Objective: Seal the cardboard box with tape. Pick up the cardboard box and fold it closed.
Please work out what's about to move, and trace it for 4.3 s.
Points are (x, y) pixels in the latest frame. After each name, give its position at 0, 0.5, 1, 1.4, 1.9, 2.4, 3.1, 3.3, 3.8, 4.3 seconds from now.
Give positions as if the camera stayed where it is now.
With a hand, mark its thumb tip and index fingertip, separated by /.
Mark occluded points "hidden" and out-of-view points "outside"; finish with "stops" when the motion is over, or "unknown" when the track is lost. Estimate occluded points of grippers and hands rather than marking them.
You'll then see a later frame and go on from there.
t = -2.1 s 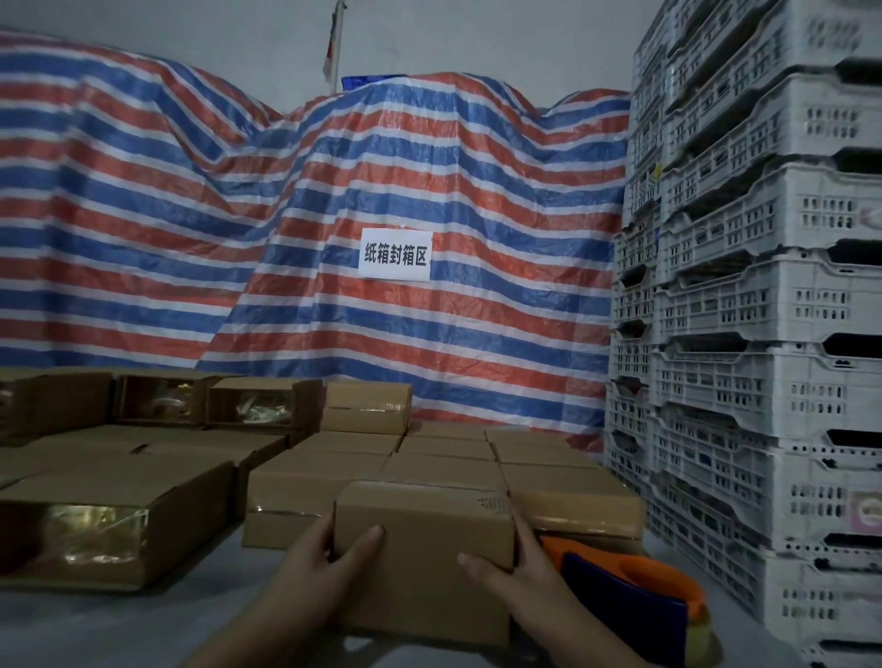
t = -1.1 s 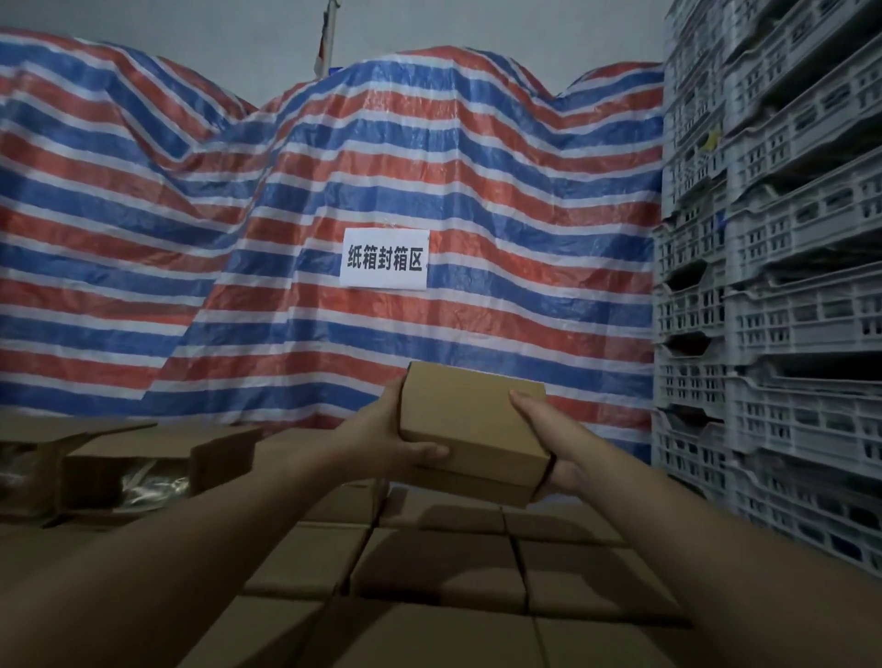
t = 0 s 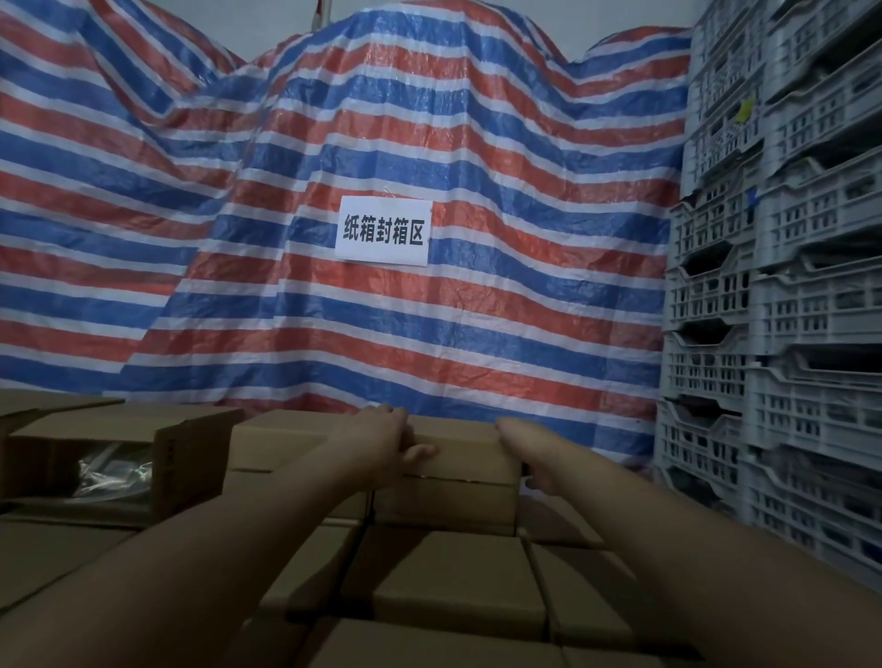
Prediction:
left hand: (432, 440)/(408, 435) (373, 331)/(318, 397) outside outside outside outside outside outside outside unknown
right hand: (499, 425)/(495, 442) (476, 363)/(482, 397) (234, 463)/(199, 614) outside outside outside outside outside outside outside

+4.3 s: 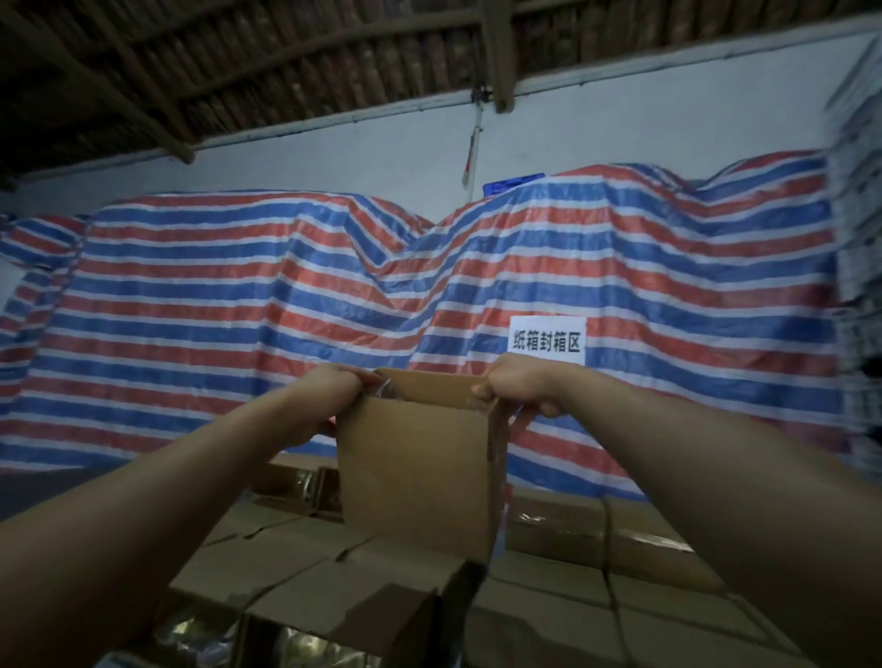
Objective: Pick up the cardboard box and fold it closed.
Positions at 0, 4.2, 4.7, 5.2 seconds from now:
small cardboard box: (420, 461) hidden hidden outside

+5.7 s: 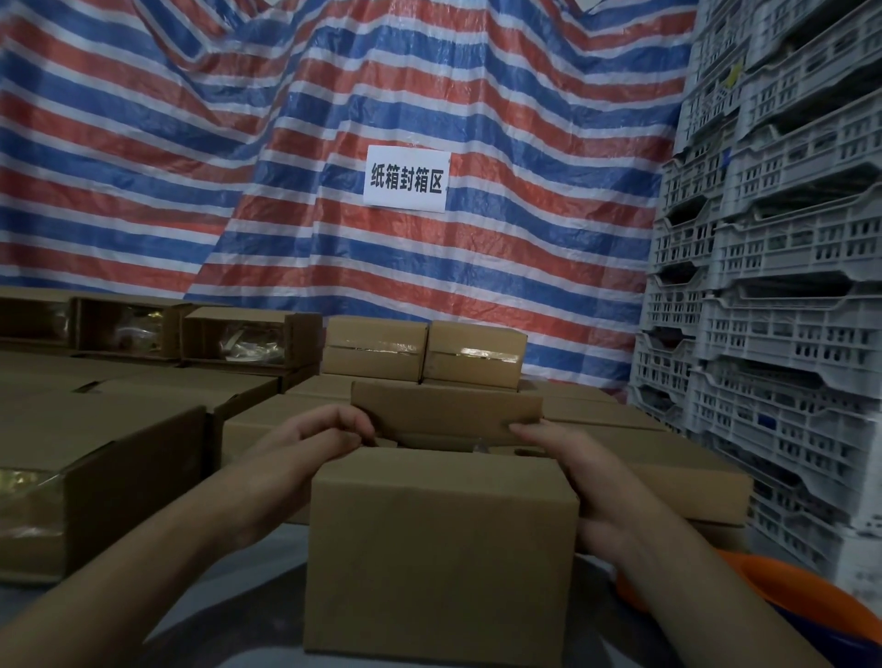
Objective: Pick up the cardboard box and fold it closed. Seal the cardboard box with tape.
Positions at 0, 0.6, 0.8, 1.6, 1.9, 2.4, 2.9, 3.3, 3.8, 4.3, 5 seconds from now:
small cardboard box: (441, 530) (442, 535) (441, 540) (439, 537) (442, 556) (446, 570) (444, 565) (445, 560) (452, 555) (454, 561) (457, 565)
orange and blue tape dispenser: (786, 606) (786, 606) (786, 606) (786, 606) (786, 606) (786, 606) (753, 631) (743, 613) (571, 360) (529, 380) (572, 402)
left hand: (356, 435)/(376, 438) (355, 437)/(378, 406) (356, 430)/(365, 438) (380, 414)/(386, 431) (534, 541)/(518, 439) (543, 530)/(508, 437) (553, 485)/(505, 436) (500, 411)/(498, 438) (429, 351)/(468, 398) (420, 345)/(443, 369) (345, 389)/(360, 393)
right hand: (504, 431)/(488, 428) (503, 455)/(484, 427) (503, 454)/(482, 424) (500, 452)/(478, 428) (502, 452)/(483, 432) (555, 421)/(545, 427) (683, 574)/(754, 620) (674, 541)/(751, 594) (537, 268)/(517, 320) (479, 283)/(467, 312) (496, 317)/(516, 374)

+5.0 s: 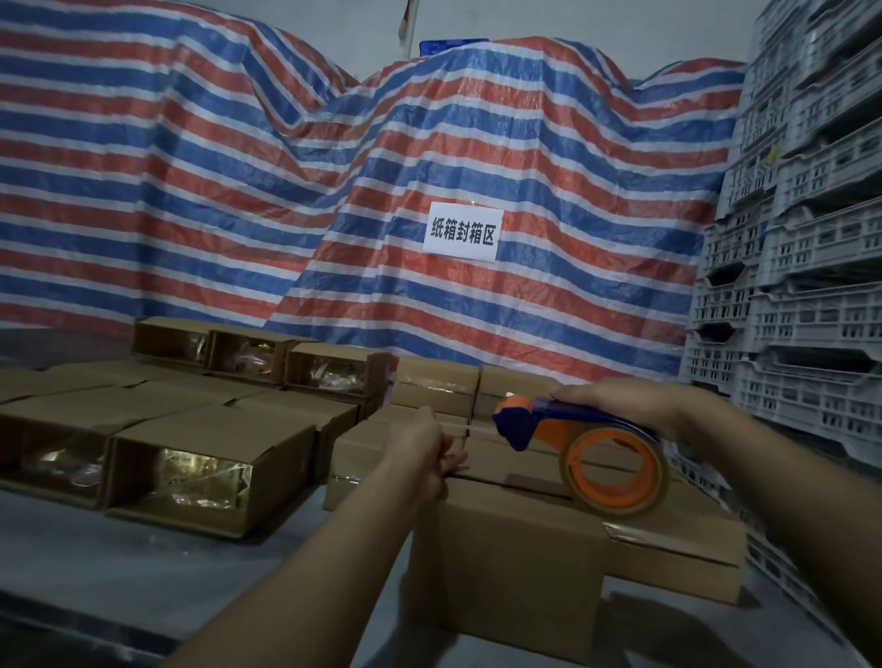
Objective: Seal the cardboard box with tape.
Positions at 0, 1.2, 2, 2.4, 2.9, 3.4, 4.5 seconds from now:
orange and blue tape dispenser: (590, 452) (547, 467) (541, 469) (543, 465) (561, 465) (644, 478) (738, 531)
left hand: (432, 425)/(445, 430) (406, 463)/(411, 475) (421, 468)/(407, 484) (409, 434)/(415, 463) (446, 458)/(440, 487) (444, 454)/(434, 473) (554, 527)/(520, 488)
right hand: (543, 384)/(555, 425) (493, 407)/(514, 430) (492, 410)/(511, 429) (494, 414)/(507, 427) (502, 408)/(529, 432) (554, 430)/(598, 451) (635, 460)/(673, 490)

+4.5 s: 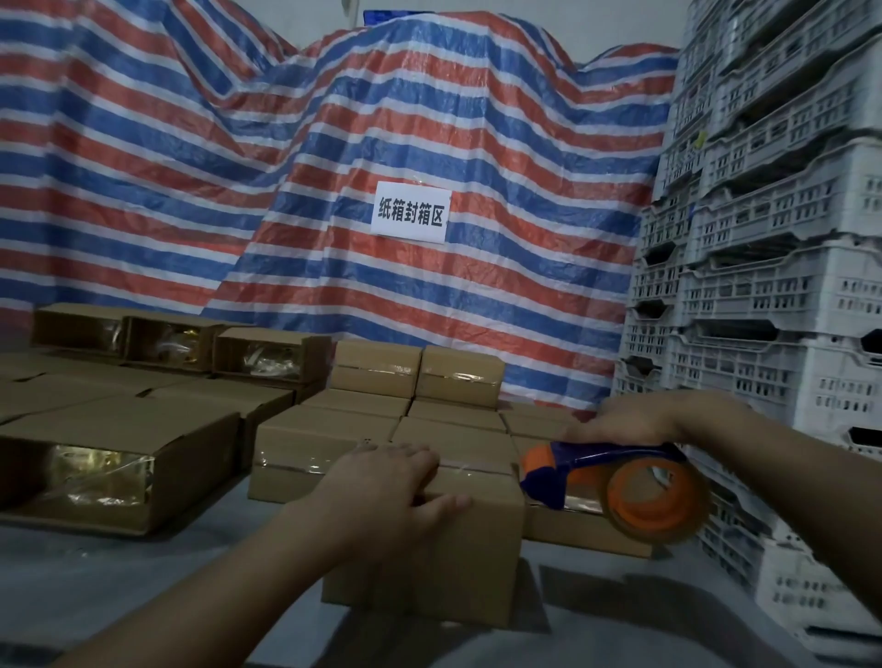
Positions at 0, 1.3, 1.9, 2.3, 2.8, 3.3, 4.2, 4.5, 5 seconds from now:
small cardboard box: (430, 540) (421, 541) (426, 540) (425, 538) (430, 539) (422, 534) (574, 327) (581, 350) (556, 378)
orange and blue tape dispenser: (620, 486) (636, 560) (591, 558) (601, 552) stops
left hand: (467, 497)/(442, 463) (539, 532)/(527, 457) (541, 534)/(524, 472) (541, 531)/(526, 451) (510, 513)/(514, 436) (360, 413)/(346, 395) (555, 296)/(502, 278) (558, 383)/(546, 300) (542, 383)/(531, 336)
right hand: (552, 428)/(590, 455) (589, 508)/(633, 505) (576, 521)/(633, 565) (575, 416)/(567, 434) (516, 399)/(484, 405) (494, 470)/(520, 441) (604, 314)/(619, 318) (597, 329)/(594, 344) (584, 357)/(579, 371)

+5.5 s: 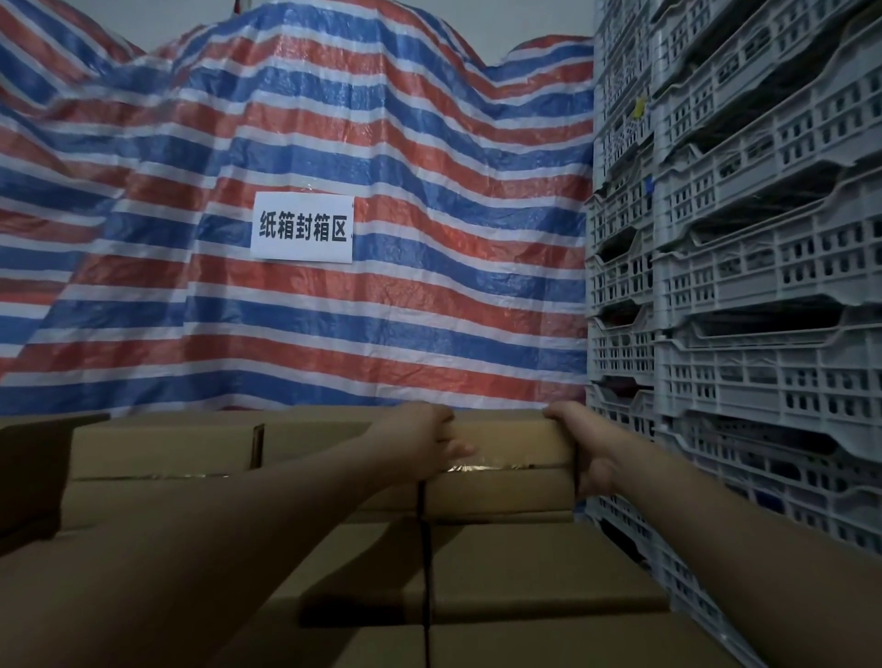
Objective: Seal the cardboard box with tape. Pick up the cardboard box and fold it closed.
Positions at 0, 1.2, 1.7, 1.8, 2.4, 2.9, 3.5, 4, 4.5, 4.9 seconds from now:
open cardboard box with plastic-wrapped contents: (34, 468) (34, 468) (34, 468) (34, 468) (34, 468) (34, 468) (27, 478) (32, 465) outside outside
left hand: (474, 446)/(451, 413) outside unknown
right hand: (533, 415)/(531, 437) (293, 261)/(276, 232) unknown

